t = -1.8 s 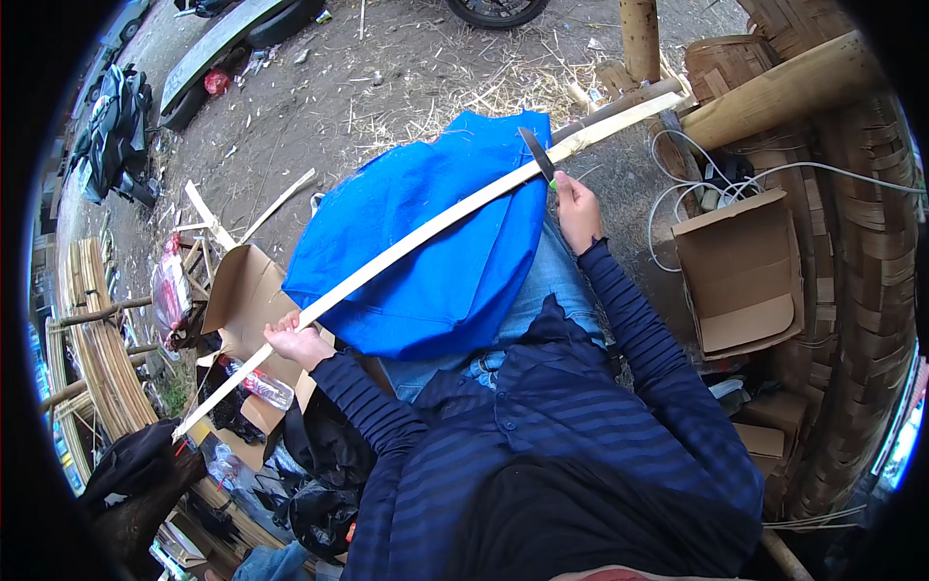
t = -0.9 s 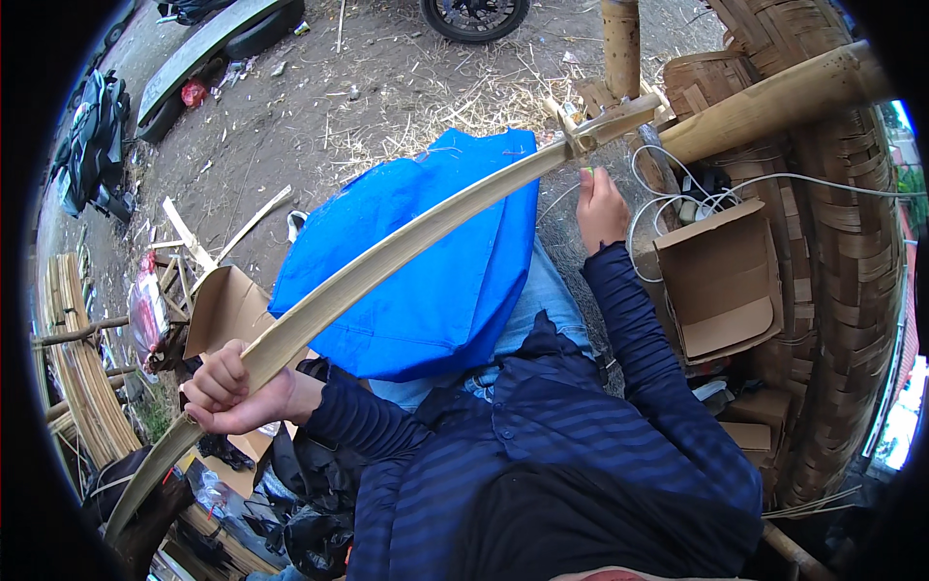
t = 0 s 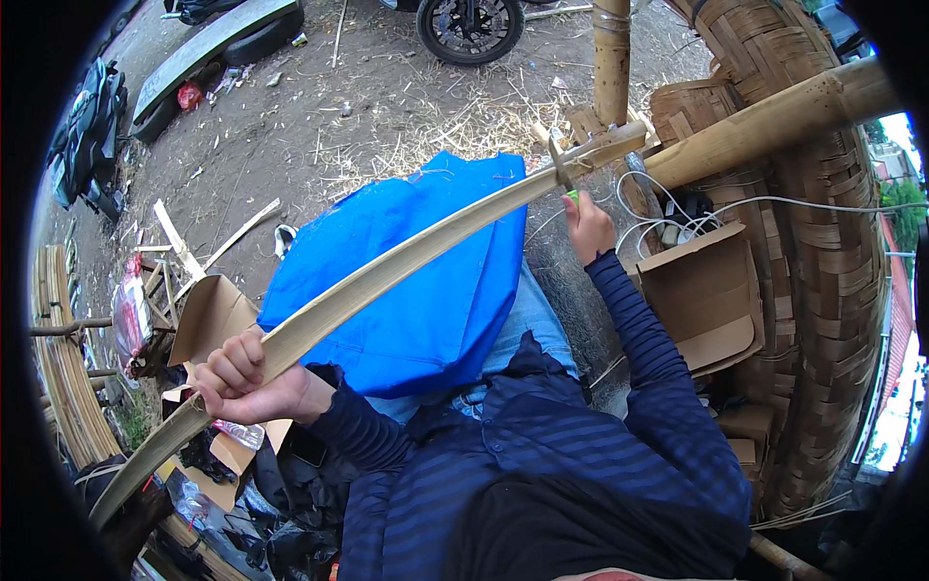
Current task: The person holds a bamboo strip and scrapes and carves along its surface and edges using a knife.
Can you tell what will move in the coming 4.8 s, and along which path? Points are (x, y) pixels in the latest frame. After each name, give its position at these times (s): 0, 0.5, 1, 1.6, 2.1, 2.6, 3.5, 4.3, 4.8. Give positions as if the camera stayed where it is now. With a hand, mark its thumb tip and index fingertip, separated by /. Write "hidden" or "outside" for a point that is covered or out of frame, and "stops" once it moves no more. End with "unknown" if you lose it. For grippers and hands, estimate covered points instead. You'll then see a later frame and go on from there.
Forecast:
long pale bamboo strip: (319, 315) (320, 315) (318, 319) (308, 325) (306, 328) (230, 350) (234, 403) (286, 359) (261, 430)
green-handled knife: (566, 180) (566, 168) (577, 165) (566, 173) (638, 172) (595, 162) (555, 163) (339, 286) (362, 274)
left hand: (193, 382)/(227, 392) (208, 367)/(241, 382) (219, 364)/(251, 379) (206, 375)/(240, 387) (192, 398)/(218, 416) (194, 511)/(219, 510) (193, 505)/(227, 499) (245, 419)/(270, 413) (272, 389)/(292, 391)
right hand: (560, 202)/(577, 208) (564, 187)/(579, 195) (567, 188)/(581, 198) (571, 191)/(577, 202) (647, 188)/(641, 197) (603, 166)/(610, 181) (564, 162)/(577, 178) (360, 307)/(381, 303) (379, 288)/(406, 304)

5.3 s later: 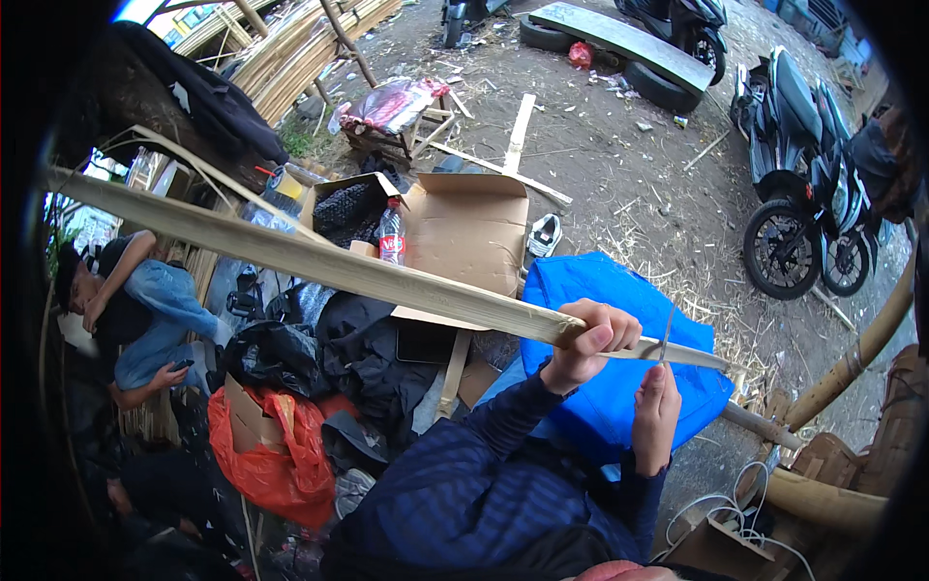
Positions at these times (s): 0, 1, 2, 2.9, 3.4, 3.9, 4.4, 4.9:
long pale bamboo strip: (530, 321) (625, 224) (585, 334) (583, 345) (578, 323) (554, 314) (574, 338) (549, 290)
green-handled knife: (663, 349) (682, 372) (683, 351) (634, 354) (638, 343) (650, 341) (713, 353) (661, 336)
left hand: (604, 331)/(591, 347) (659, 270)/(664, 259) (522, 279)/(517, 322) (521, 334)/(511, 339) (530, 281)/(516, 308) (488, 273)/(481, 300) (500, 324)/(496, 329) (484, 232)/(483, 270)
right hand: (662, 366)/(644, 381) (699, 350)/(675, 376) (672, 365)/(674, 385) (645, 375)/(644, 396) (635, 361)/(640, 380) (646, 356)/(641, 379) (706, 357)/(694, 376) (652, 347)/(647, 362)

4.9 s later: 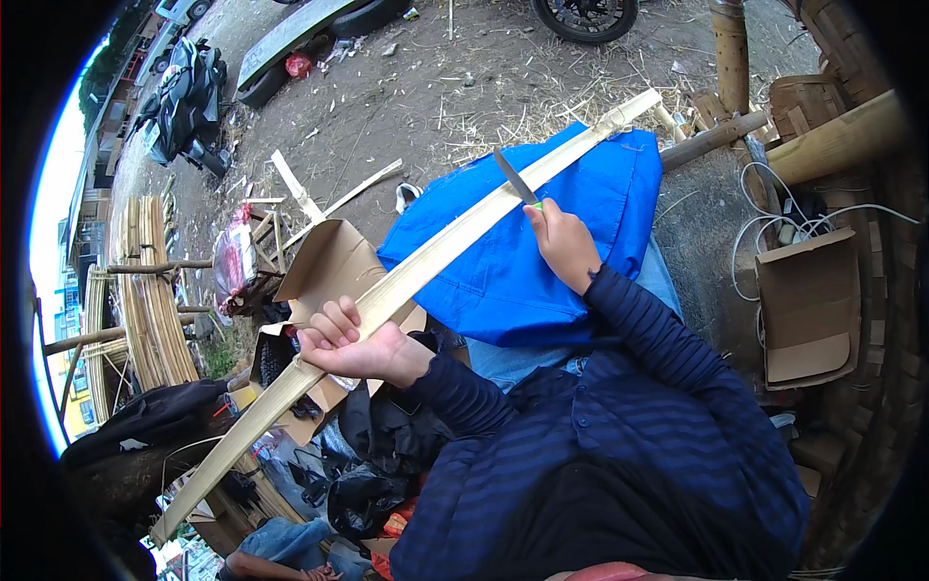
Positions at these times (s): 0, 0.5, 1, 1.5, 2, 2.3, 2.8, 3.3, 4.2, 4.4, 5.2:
long pale bamboo strip: (385, 296) (385, 293) (386, 304) (433, 291) (446, 292) (447, 302) (445, 289) (399, 333) (406, 315) (404, 317) (363, 443)
green-handled knife: (525, 192) (553, 183) (477, 251) (494, 235) (494, 235) (561, 188) (510, 242) (590, 180) (495, 247) (501, 240) (517, 229)
left hand: (300, 331)/(332, 347) (298, 327)/(319, 342) (304, 338)/(339, 345) (363, 330)/(385, 335) (381, 335)/(397, 340) (377, 350)/(394, 350) (376, 330)/(394, 340) (314, 393)/(344, 391) (337, 364)/(361, 367) (333, 359)/(358, 366) (386, 428)/(397, 412)
right hand: (527, 209)/(543, 220) (550, 197)/(567, 216) (490, 268)/(516, 274) (510, 252)/(536, 257) (497, 263)/(532, 266) (564, 209)/(587, 221) (517, 263)/(549, 265) (598, 198)/(614, 217) (506, 266)/(536, 265) (511, 258)/(539, 258) (532, 242)/(558, 254)

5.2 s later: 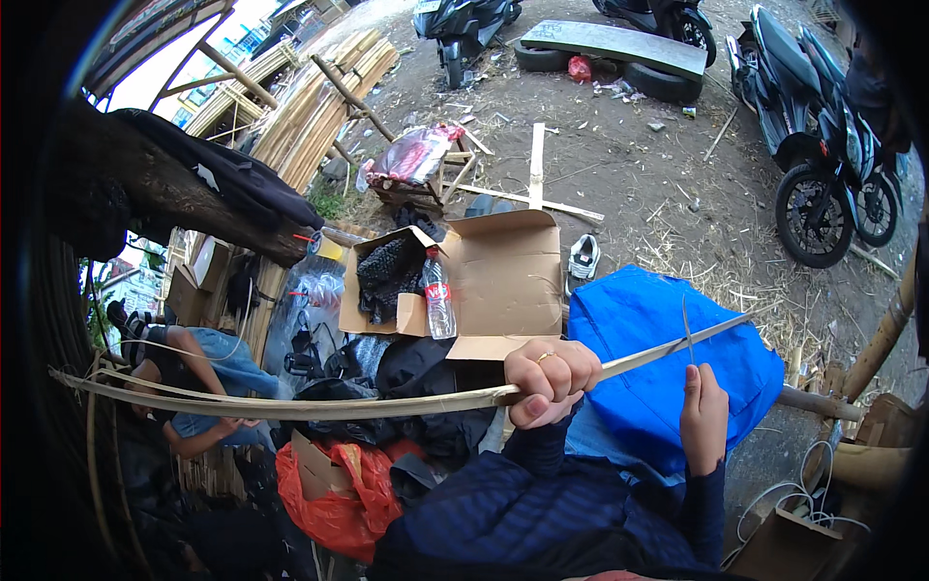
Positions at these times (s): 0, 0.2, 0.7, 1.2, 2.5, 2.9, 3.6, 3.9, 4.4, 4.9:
long pale bamboo strip: (493, 397) (497, 415) (578, 412) (654, 381) (543, 307) (551, 304) (601, 335) (616, 339) (615, 330) (636, 352)
green-handled knife: (690, 349) (712, 343) (714, 365) (711, 348) (630, 349) (623, 348) (648, 354) (659, 353) (645, 354) (668, 351)
left hand: (541, 403)/(539, 398) (546, 429)/(546, 416) (621, 424)/(606, 416) (591, 413)/(583, 403) (455, 264)/(458, 300) (461, 258)/(465, 295) (523, 321)/(536, 339) (546, 322)/(555, 341) (555, 298)/(564, 329) (571, 355)/(570, 360)
right hand: (693, 365)/(695, 387) (719, 362)/(721, 385) (728, 376)/(714, 404) (721, 371)/(717, 397) (630, 367)/(635, 378) (635, 362)/(638, 376) (649, 372)/(652, 393) (664, 373)/(664, 398) (648, 377)/(653, 395) (666, 370)/(672, 390)

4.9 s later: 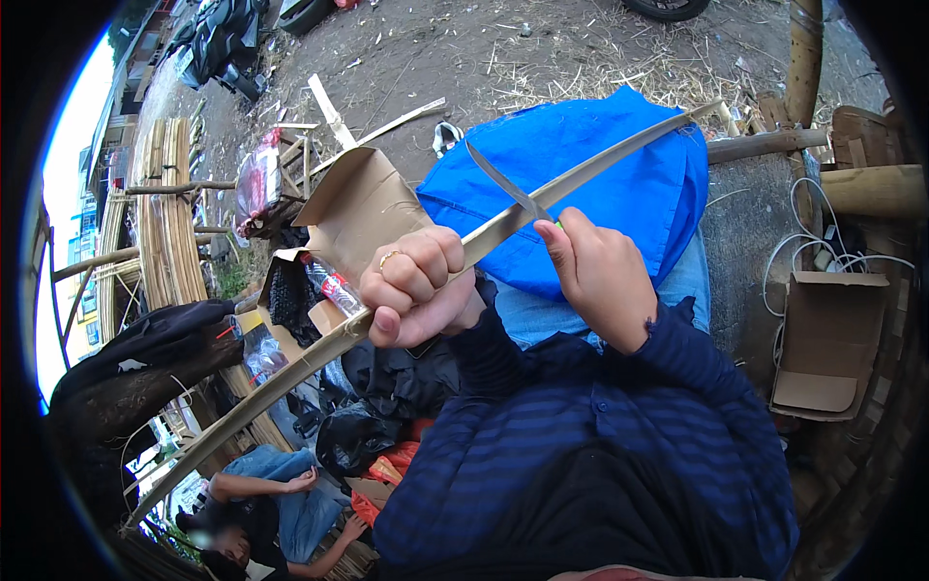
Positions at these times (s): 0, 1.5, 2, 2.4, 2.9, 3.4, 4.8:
long pale bamboo strip: (470, 247) hidden (402, 254) (388, 278) (400, 267) hidden hidden
green-handled knife: (533, 206) (636, 196) (619, 193) (654, 200) (658, 175) (640, 153) (639, 199)
right hand: (542, 230)/(571, 242) (652, 214)/(669, 242) (638, 189)/(634, 225) (672, 193)/(678, 234) (676, 171)/(688, 197) (666, 157)/(675, 168) (647, 220)/(671, 216)

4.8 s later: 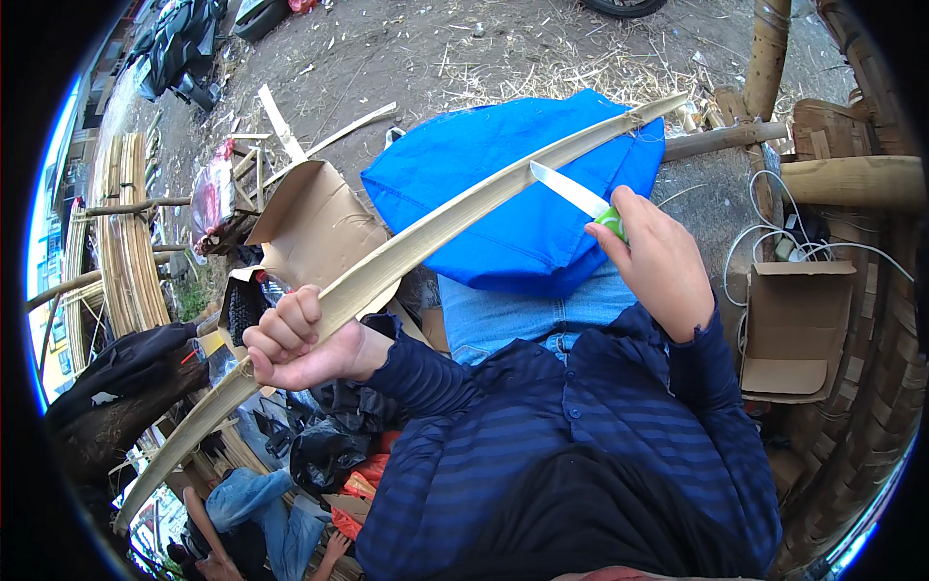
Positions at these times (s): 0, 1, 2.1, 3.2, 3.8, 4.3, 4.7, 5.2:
long pale bamboo strip: hidden (361, 276) (373, 270) (295, 351) (286, 361) (292, 367) (280, 359) (298, 316)
green-handled knife: (591, 203) (630, 173) (719, 158) (176, 156) (120, 285) (131, 279) (227, 268) (349, 270)
right hand: (599, 225)/(625, 219) (654, 174)/(661, 205) (727, 154)/(738, 171) (203, 175)/(197, 189) (151, 297)/(152, 304) (167, 294)/(163, 302) (279, 291)/(264, 260) (370, 292)/(389, 263)

